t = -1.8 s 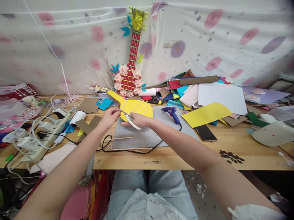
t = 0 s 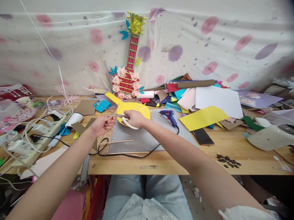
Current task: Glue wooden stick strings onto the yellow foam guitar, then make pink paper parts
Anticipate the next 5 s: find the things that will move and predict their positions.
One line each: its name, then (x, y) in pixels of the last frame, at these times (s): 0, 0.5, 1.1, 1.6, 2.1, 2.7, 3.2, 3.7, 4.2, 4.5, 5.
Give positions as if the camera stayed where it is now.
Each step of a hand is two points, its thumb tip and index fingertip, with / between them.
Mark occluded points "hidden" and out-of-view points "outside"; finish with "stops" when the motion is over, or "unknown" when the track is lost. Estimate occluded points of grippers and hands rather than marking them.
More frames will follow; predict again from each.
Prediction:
white-handled scissors: (125, 120) (130, 118) (131, 119) (135, 116) (139, 118) (137, 116) (139, 115) (141, 117) (158, 116) (161, 122) (163, 123)
short wooden stick: (115, 112) (118, 109) (120, 108) (126, 107) (130, 107) (130, 106) (131, 104) (132, 106) (133, 106) (137, 108) (136, 115)
left hand: (114, 118)/(113, 119) (118, 114)/(118, 116) (120, 115)/(121, 116) (125, 113)/(125, 114) (129, 113)/(129, 115) (129, 112)/(129, 115) (130, 110)/(129, 113) (129, 111)/(127, 114) (131, 111)/(132, 113) (134, 114)/(134, 118) (134, 115)/(133, 119)
right hand: (122, 121)/(125, 119) (127, 118)/(131, 118) (127, 119)/(131, 118) (131, 118)/(134, 116) (135, 118)/(138, 118) (133, 118)/(136, 116) (135, 117)/(138, 116) (136, 119)/(138, 119) (153, 120)/(157, 120) (161, 125)/(162, 121) (137, 114)/(141, 118)

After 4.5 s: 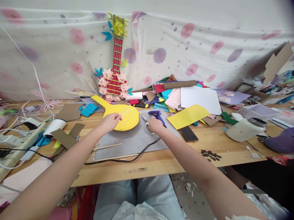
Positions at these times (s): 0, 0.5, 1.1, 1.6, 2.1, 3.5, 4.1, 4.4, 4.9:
white-handled scissors: (148, 124) (149, 125) (150, 127) (150, 127) (147, 126) (120, 121) (124, 117) (124, 119) (143, 112)
short wooden stick: (124, 111) (123, 118) (123, 111) (118, 116) (120, 116) (113, 115) (115, 115) (115, 115) (108, 116)
left hand: (120, 117)/(121, 121) (120, 119)/(120, 122) (120, 114)/(120, 119) (114, 115)/(115, 119) (119, 123)/(116, 124) (115, 116)/(112, 118) (115, 114)/(116, 115) (116, 115)/(115, 117) (113, 111)/(115, 109)
right hand: (149, 126)/(150, 122) (124, 117)/(129, 121) (126, 110)/(126, 117) (123, 114)/(122, 114) (149, 128)/(152, 122) (120, 128)/(125, 122) (122, 122)/(127, 120) (122, 125)/(127, 121) (141, 116)/(146, 116)

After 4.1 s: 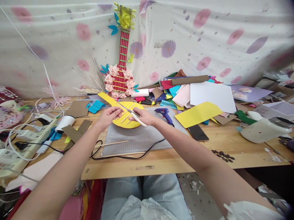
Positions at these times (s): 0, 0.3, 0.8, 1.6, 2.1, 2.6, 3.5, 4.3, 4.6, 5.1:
white-handled scissors: (133, 114) (133, 116) (151, 110) (152, 118) stops
short wooden stick: (122, 112) (122, 112) (114, 113) (124, 106) (124, 108) (123, 107) (124, 107) (123, 107) stops
left hand: (122, 111)/(122, 113) (123, 112)/(122, 114) (119, 108)/(122, 106) (129, 101)/(128, 100) (128, 105)/(128, 103) (123, 101)/(122, 101) (118, 110)/(115, 111) (118, 111)/(115, 112) (118, 112)/(115, 112) (108, 107)/(106, 109)
right hand: (128, 119)/(133, 117) (128, 122)/(133, 118) (148, 113)/(152, 113) (153, 117)/(155, 115) (149, 114)/(148, 115) (148, 115)/(147, 116) (131, 102)/(129, 103) (131, 102)/(129, 103) (130, 102)/(128, 104) (136, 99)/(135, 101)

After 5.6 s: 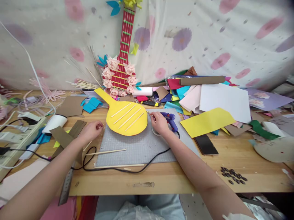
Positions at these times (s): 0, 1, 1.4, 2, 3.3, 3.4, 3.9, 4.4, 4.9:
thin wooden stick: (107, 152) (102, 131) (99, 144) (97, 141) stops
long wooden stick: (119, 166) (119, 166) (119, 166) (125, 165) (121, 115) (119, 110) (118, 104) (119, 106) (119, 106)
brown cardboard strip: (65, 141) (68, 147) (70, 145) (64, 139) stops
left hand: (102, 128)/(102, 128) (108, 129)/(108, 130) (96, 142)/(97, 141) (127, 170)/(124, 167) (124, 116)/(123, 116) (121, 112)/(120, 112) (122, 104)/(119, 103) (122, 106)/(117, 105) (118, 98)/(117, 100)
right hand: (153, 117)/(149, 116) (158, 125)/(156, 122) (157, 125)/(156, 123) (157, 126)/(155, 123) (132, 99)/(137, 102) (131, 94)/(136, 97) (129, 90)/(132, 92) (129, 94)/(132, 96) (129, 94)/(132, 96)

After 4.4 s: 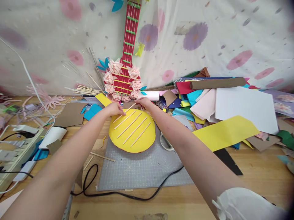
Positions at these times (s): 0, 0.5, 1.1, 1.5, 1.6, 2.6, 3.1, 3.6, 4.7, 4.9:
white-handled scissors: (165, 141) (165, 141) (165, 141) (165, 141) (165, 141) (162, 138) (140, 144) (139, 137) (138, 133) (137, 134)
long wooden stick: (123, 114) (123, 114) (123, 110) (122, 115) (118, 120) (127, 138) (128, 135) hidden (123, 126) (123, 128)
left hand: (126, 115)/(121, 113) (122, 106)/(120, 107) (129, 108)/(129, 111) (127, 114)/(126, 116) (124, 117)/(122, 119) (127, 143)/(129, 146) (130, 140)/(131, 144) unknown
right hand: (134, 100)/(137, 102) (134, 101)/(137, 103) (134, 97)/(138, 100) (140, 97)/(143, 100) (149, 111)/(153, 110) (156, 143)/(162, 134) (135, 161)/(142, 145) (140, 142)/(142, 138) (138, 137)/(142, 133) (138, 137)/(141, 133)

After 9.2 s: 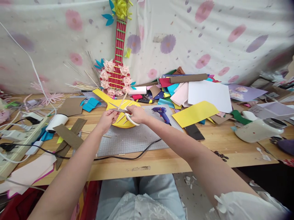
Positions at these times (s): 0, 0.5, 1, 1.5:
white-handled scissors: (127, 114) (127, 116) (147, 109) (149, 120)
long wooden stick: (118, 109) (117, 110) (109, 106) (119, 113)
left hand: (120, 111)/(119, 114) (119, 112)/(118, 116) (111, 103)/(112, 107) (117, 112)/(119, 116)
right hand: (126, 116)/(128, 114) (126, 117)/(129, 116) (145, 111)/(149, 114) (150, 120)/(150, 118)

